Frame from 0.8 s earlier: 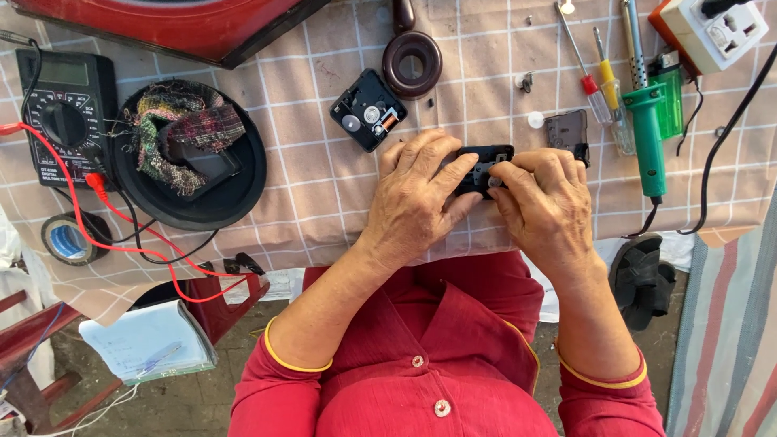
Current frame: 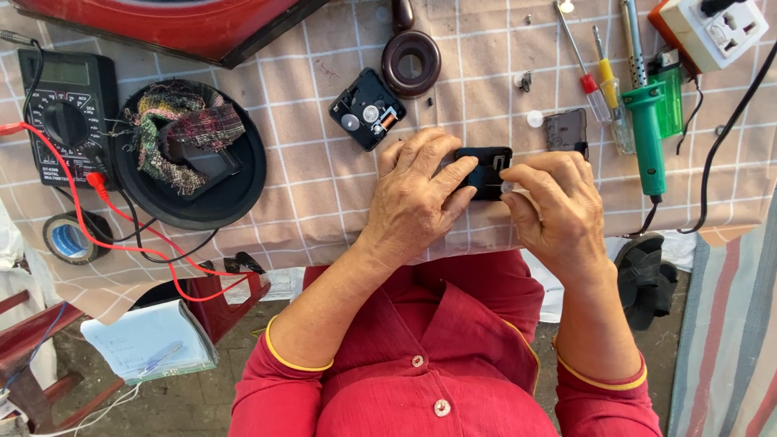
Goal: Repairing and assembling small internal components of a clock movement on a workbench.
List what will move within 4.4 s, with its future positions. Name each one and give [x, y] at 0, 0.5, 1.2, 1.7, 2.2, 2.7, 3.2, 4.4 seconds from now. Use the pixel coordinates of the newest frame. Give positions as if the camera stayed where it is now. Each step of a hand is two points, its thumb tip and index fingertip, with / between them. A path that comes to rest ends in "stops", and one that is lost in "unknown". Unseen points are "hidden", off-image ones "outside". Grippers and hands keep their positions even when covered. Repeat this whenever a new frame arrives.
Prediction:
black clock movement case: [482, 172] [481, 174] [484, 175] [499, 178] [504, 182] [508, 176] [501, 168] [499, 177]
left hand: [478, 184]/[474, 159] [478, 185]/[472, 161] [481, 188]/[477, 161] [498, 195]/[492, 166] [503, 199]/[496, 169] [509, 204]/[498, 151] [497, 187]/[494, 157] [494, 190]/[491, 166]
right hand: [504, 191]/[503, 173] [508, 188]/[512, 171] [496, 189]/[499, 180] [510, 197]/[513, 177] [524, 199]/[524, 187] [555, 181]/[545, 177] [512, 184]/[512, 168] [557, 171]/[563, 158]

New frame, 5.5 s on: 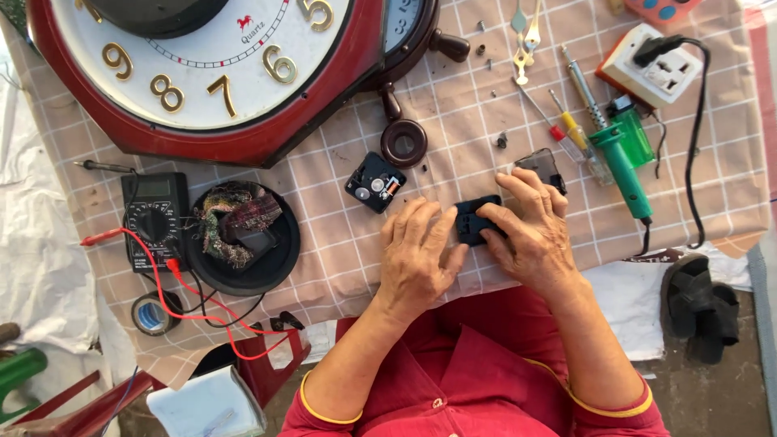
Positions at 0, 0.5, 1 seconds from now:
left hand: [466, 242]/[455, 210] [477, 236]/[466, 207] [478, 230]/[467, 209]

